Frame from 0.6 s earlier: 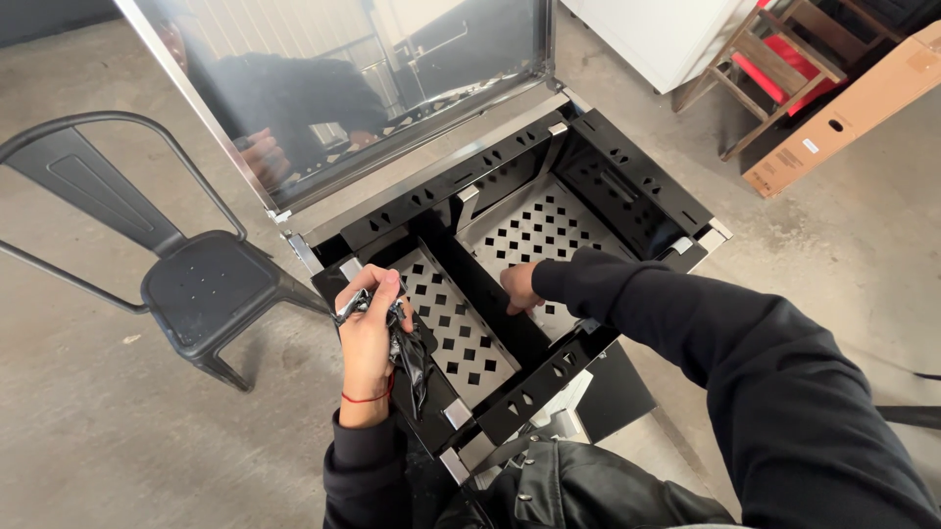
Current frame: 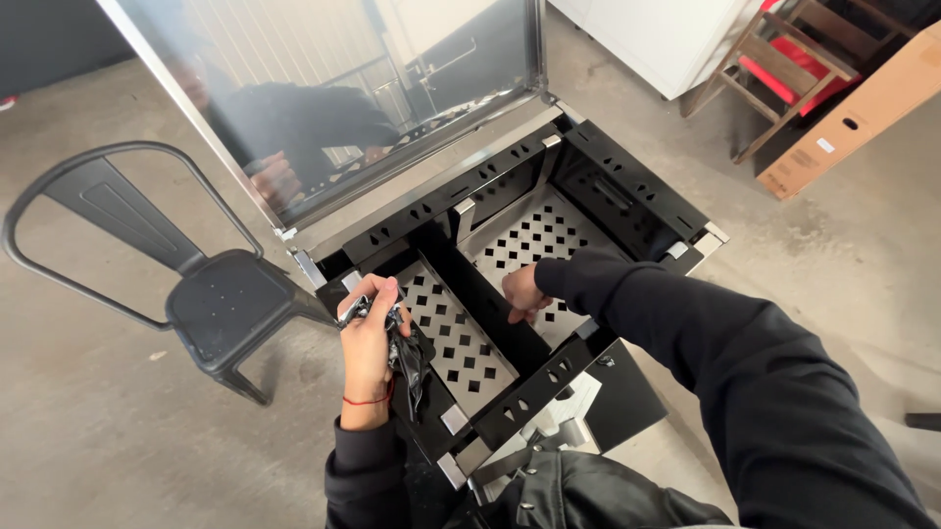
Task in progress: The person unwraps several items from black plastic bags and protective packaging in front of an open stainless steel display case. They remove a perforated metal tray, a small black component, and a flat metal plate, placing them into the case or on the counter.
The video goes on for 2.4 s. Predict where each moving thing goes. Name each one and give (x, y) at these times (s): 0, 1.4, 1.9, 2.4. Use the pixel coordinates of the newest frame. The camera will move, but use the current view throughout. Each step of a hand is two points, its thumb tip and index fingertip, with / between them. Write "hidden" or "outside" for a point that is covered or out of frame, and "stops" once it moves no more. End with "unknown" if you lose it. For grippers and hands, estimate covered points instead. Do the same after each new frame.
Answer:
crumpled black plastic wrap: (400, 347) (423, 292) stops
left hand: (392, 280)/(395, 301) (463, 266)/(464, 270) stops
right hand: (511, 320)/(532, 315) (530, 342)/(528, 341) (529, 343)/(532, 343) (533, 347)/(537, 344)

